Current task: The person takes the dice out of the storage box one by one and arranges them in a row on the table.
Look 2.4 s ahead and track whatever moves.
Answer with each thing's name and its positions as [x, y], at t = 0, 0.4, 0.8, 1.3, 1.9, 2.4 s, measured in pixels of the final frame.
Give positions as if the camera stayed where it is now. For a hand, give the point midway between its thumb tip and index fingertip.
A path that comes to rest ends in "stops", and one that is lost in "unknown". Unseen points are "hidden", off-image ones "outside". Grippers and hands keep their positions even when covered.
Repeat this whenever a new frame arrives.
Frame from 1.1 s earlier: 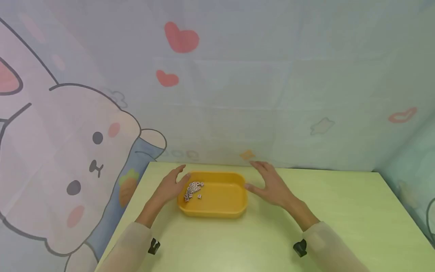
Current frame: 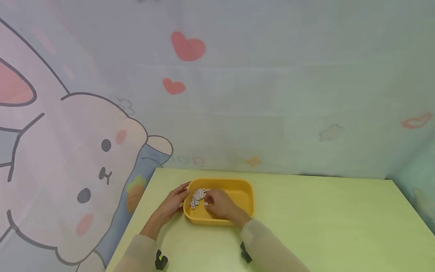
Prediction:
small white die: [206, 203] [210, 204] [244, 186] [264, 193] [266, 199] [267, 199]
right hand: [206, 202] [209, 202] [241, 184] [260, 191] [261, 196] [261, 196]

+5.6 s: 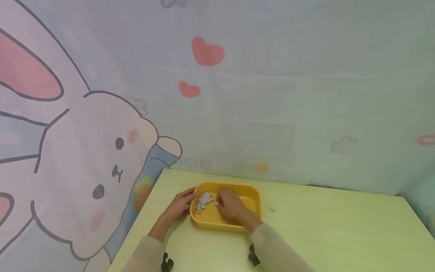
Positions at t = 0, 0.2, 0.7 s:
small white die: [217, 203] [218, 202] [230, 193]
right hand: [216, 199] [218, 199] [229, 191]

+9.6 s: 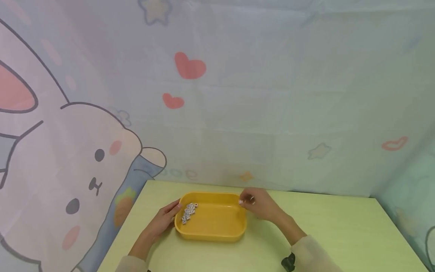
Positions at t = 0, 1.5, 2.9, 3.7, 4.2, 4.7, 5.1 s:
small white die: [241, 202] [263, 218] stops
right hand: [237, 199] [258, 213] [220, 200] [207, 201] [198, 204] [195, 204] [198, 209]

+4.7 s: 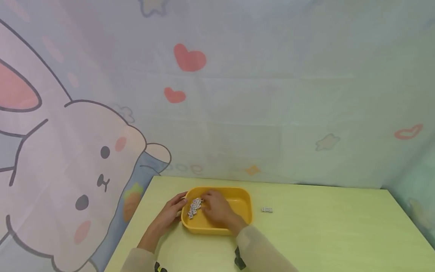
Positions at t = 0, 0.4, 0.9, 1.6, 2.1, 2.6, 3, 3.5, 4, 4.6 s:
small white die: [203, 203] [204, 206] [205, 208] [257, 194] [277, 207] stops
right hand: [202, 198] [205, 202] [206, 205] [253, 192] [273, 203] [268, 204] [266, 204] [266, 204] [266, 201] [233, 191]

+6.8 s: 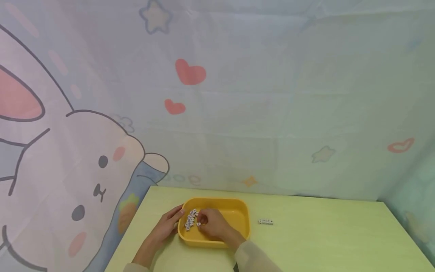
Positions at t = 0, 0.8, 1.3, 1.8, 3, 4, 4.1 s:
small white die: [198, 224] [210, 221] [257, 213] [286, 221] [276, 225] stops
right hand: [199, 220] [210, 217] [251, 210] [278, 217] [269, 219] [267, 217] [266, 216]

